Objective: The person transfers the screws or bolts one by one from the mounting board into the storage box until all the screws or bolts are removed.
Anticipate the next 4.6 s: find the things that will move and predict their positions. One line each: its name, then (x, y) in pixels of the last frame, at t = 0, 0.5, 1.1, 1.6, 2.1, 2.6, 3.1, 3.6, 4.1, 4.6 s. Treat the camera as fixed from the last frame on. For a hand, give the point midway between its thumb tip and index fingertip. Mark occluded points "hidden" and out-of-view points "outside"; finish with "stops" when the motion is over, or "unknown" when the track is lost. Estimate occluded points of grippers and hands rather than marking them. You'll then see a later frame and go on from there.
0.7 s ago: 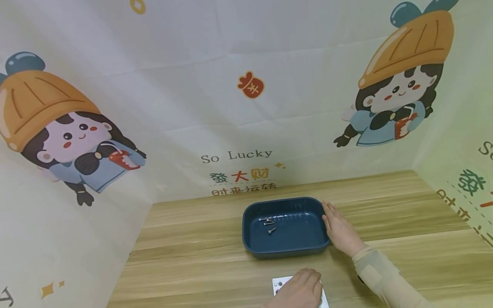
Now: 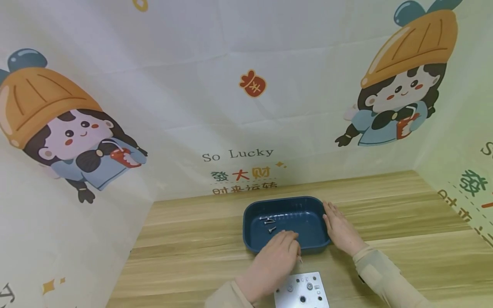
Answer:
silver screw: (300, 259) (273, 212) (272, 210) hidden hidden hidden (262, 225) stops
left hand: (288, 246) (263, 202) (263, 201) (262, 205) (264, 210) (274, 232) (278, 261) (279, 293) (277, 305) (277, 303)

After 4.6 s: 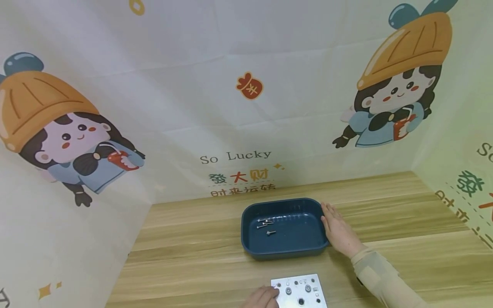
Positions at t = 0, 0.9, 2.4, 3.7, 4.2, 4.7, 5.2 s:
silver screw: hidden hidden (267, 209) hidden (270, 225) stops
left hand: (275, 306) (276, 297) (259, 200) (276, 221) (295, 256) (309, 297) (309, 301)

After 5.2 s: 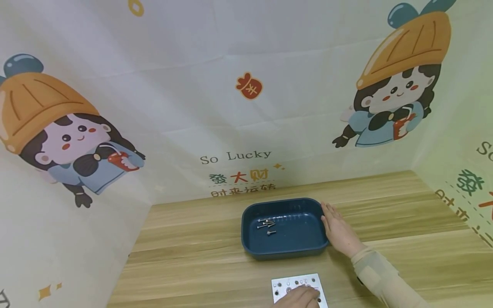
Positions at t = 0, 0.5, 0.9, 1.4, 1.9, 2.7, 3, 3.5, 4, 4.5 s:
silver screw: hidden hidden hidden hidden (311, 296) (266, 219) (263, 205) hidden hidden hidden
left hand: (310, 301) (308, 295) (307, 291) (305, 290) (299, 282) (258, 210) (257, 198) (259, 207) stops

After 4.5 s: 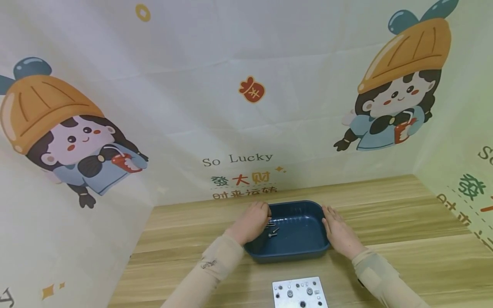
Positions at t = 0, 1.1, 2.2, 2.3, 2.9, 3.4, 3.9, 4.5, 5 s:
silver screw: hidden hidden hidden hidden hidden hidden hidden (282, 246) (268, 219)
left hand: (262, 212) (292, 254) (324, 303) (322, 299) (321, 300) (318, 294) (315, 289) (271, 233) (259, 207)

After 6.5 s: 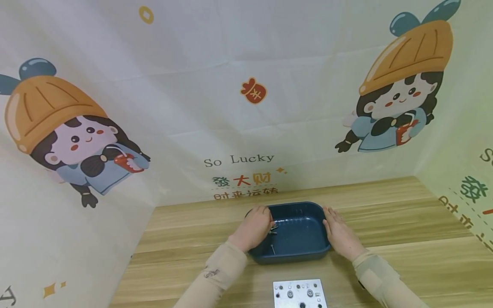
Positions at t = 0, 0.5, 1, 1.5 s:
left hand: (264, 216) (264, 218) (265, 228) (263, 239)

